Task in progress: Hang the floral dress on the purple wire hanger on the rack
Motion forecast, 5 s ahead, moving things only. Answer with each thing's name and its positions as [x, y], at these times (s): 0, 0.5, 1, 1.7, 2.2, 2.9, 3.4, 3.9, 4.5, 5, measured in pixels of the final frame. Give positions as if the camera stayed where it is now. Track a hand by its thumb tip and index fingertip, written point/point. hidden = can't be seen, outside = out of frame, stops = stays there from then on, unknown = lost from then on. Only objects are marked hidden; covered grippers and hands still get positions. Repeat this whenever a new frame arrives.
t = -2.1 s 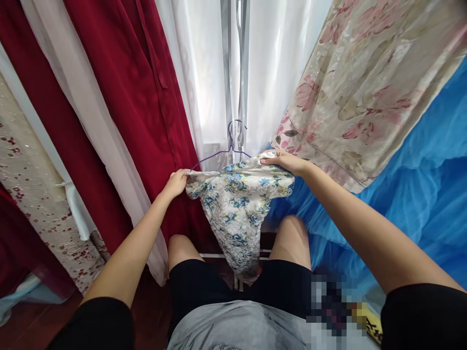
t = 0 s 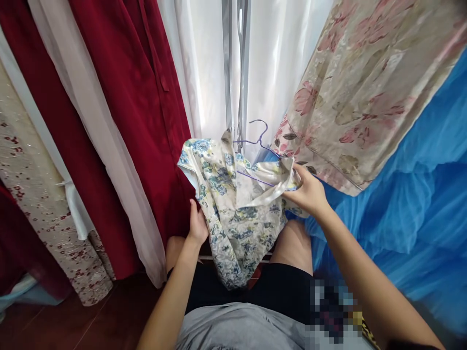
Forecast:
white and blue floral dress: [239, 216] [240, 219] [238, 222] [251, 218] [243, 209] [247, 213] [252, 212] [256, 232] [256, 253] [253, 239]
purple wire hanger: [257, 157] [244, 163] [254, 158] stops
left hand: [197, 204]/[214, 201] [236, 250]/[230, 239] [235, 265]/[232, 251] [252, 235]/[254, 236] [242, 240]/[247, 242] [243, 156]/[245, 159] [199, 190]/[200, 192] [245, 199]/[246, 200] [247, 242]/[244, 250] [218, 245]/[216, 246]
right hand: [278, 188]/[284, 164] [281, 187]/[278, 160] [242, 232]/[244, 238] [254, 231]/[258, 240] [251, 164]/[255, 168] [250, 176]/[255, 180] [255, 197]/[258, 202] [272, 220]/[278, 223] [270, 218]/[260, 221] [267, 199]/[271, 200]

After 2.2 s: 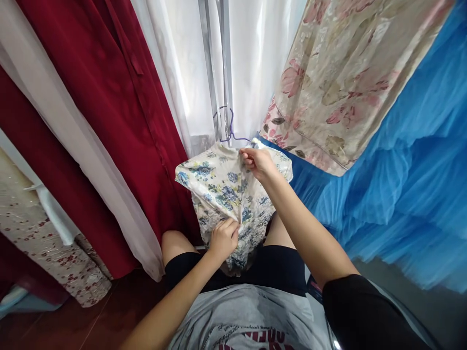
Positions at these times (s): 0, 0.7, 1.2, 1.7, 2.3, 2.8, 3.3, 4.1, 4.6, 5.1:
white and blue floral dress: [235, 199] [238, 202] [244, 201] [249, 221] [250, 241] [246, 227] [229, 203] [239, 202] [239, 202] [229, 203]
left hand: [236, 229]/[241, 231] [230, 145]/[232, 148] [189, 184]/[190, 187] [236, 189]/[237, 190] [240, 231]/[239, 238] [213, 237]/[211, 237] [190, 173]/[188, 175] [199, 160]/[196, 157] [185, 166]/[187, 165] [171, 167]/[174, 164]
right hand: [239, 153]/[243, 156] [239, 165]/[244, 169] [246, 187]/[249, 191] [264, 207]/[270, 210] [261, 205]/[252, 209] [258, 187]/[261, 188] [248, 169]/[253, 174] [279, 159]/[282, 160] unknown

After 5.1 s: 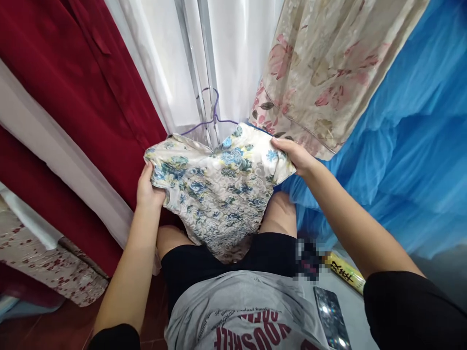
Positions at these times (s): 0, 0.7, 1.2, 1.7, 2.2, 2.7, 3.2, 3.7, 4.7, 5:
white and blue floral dress: [219, 194] hidden hidden [212, 197] [215, 197] [213, 192] [216, 192] [218, 198] [224, 191] [232, 211]
purple wire hanger: [215, 130] hidden hidden [204, 140] stops
right hand: [271, 136]/[265, 148] outside/[218, 319] [261, 253]/[252, 258] [238, 219]/[239, 217] [226, 206]/[228, 210] [227, 218]/[229, 220] [220, 176]/[225, 184] [210, 153]/[214, 159] [225, 186]/[230, 192] [238, 203]/[241, 202]

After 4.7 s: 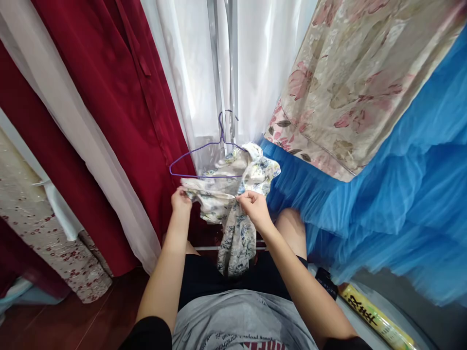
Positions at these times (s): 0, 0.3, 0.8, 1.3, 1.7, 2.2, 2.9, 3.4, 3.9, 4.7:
white and blue floral dress: [237, 202] [243, 224] [258, 237] [246, 209] [237, 207] [227, 202] [225, 207] [161, 257] [232, 203] [232, 207]
purple wire hanger: [220, 155] [220, 155] [220, 155] [220, 155] [220, 154] [221, 153] [200, 147] [181, 195] [247, 141] [239, 150]
right hand: [238, 197]/[243, 204] [250, 216]/[252, 215] [269, 197]/[266, 201] [249, 148]/[252, 151] [247, 153]/[254, 153] [251, 158]/[253, 159] [253, 143]/[248, 154] [232, 210]/[230, 166] [272, 173]/[277, 151] [243, 222]/[245, 229]

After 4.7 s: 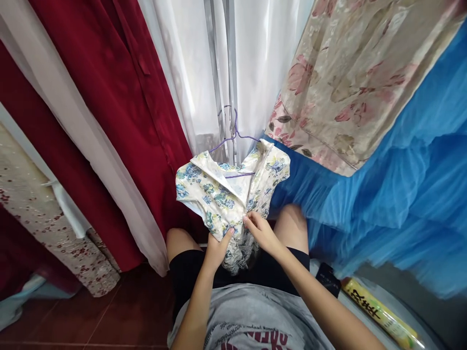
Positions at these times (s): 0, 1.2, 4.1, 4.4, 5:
left hand: [231, 228]/[227, 218] [242, 203]/[245, 196] [194, 162]/[194, 167] [190, 165]/[194, 159] [210, 155]/[210, 159]
right hand: [244, 217]/[246, 224] [243, 154]/[244, 157] [253, 167]/[257, 173] [251, 170]/[254, 176] [279, 163]/[291, 147]

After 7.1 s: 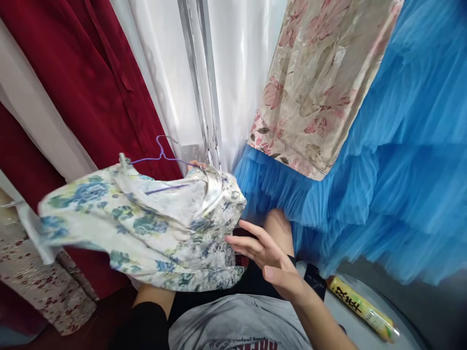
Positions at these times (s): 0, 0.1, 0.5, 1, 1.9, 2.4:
right hand: [267, 271]/[243, 225] [269, 264]/[248, 226] [267, 254]/[249, 237] [237, 231]/[236, 227] [230, 219]/[233, 226] [219, 229]/[222, 236]

